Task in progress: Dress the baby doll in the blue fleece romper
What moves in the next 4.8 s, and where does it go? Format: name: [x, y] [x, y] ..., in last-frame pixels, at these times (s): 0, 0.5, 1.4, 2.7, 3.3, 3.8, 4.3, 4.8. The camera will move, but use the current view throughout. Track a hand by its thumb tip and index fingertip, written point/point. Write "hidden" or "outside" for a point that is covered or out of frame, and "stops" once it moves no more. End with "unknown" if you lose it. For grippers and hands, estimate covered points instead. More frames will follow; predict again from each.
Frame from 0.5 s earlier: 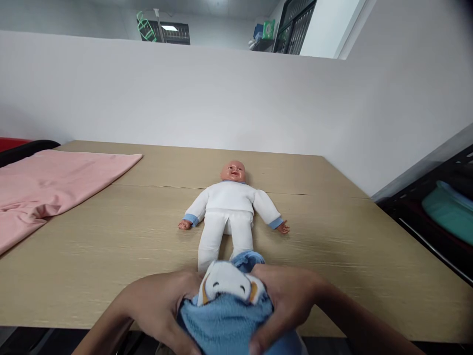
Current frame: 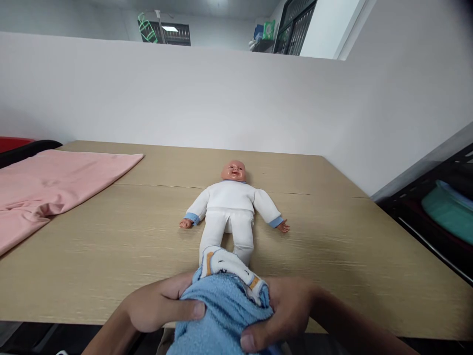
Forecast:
blue fleece romper: [222, 314] [219, 295] [214, 296] [219, 265] [228, 277] [238, 275] [241, 271] [240, 257]
left hand: [202, 311]/[229, 291] [214, 304]/[217, 292] [200, 298]/[204, 274] [187, 241]/[196, 231] [227, 271]/[239, 214] [235, 250]/[242, 240] [225, 280]/[236, 263] [226, 291]/[246, 267]
right hand: outside/[244, 346] [215, 328]/[209, 296] unknown

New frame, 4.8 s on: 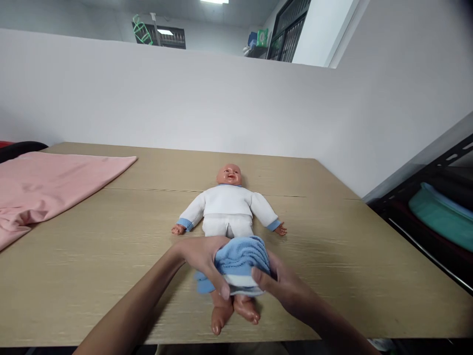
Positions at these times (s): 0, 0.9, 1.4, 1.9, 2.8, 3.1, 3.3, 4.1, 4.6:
blue fleece romper: [238, 264] [259, 292] [260, 290] [253, 284] [249, 262] [248, 267] [243, 255] [235, 237] [236, 237]
left hand: [225, 302]/[245, 274] [245, 289]/[250, 277] [248, 283]/[256, 262] [244, 284]/[256, 259] [253, 254]/[245, 245] [255, 248]/[246, 229] [236, 247]/[227, 228] [210, 205]/[208, 209] [209, 222]/[215, 216]
right hand: [247, 270]/[237, 253] [273, 303]/[271, 283] [272, 305]/[275, 284] [259, 297]/[273, 273] [275, 262]/[267, 254] [263, 239]/[259, 237] [263, 222]/[264, 227] [250, 206]/[252, 205] [257, 216]/[253, 220]

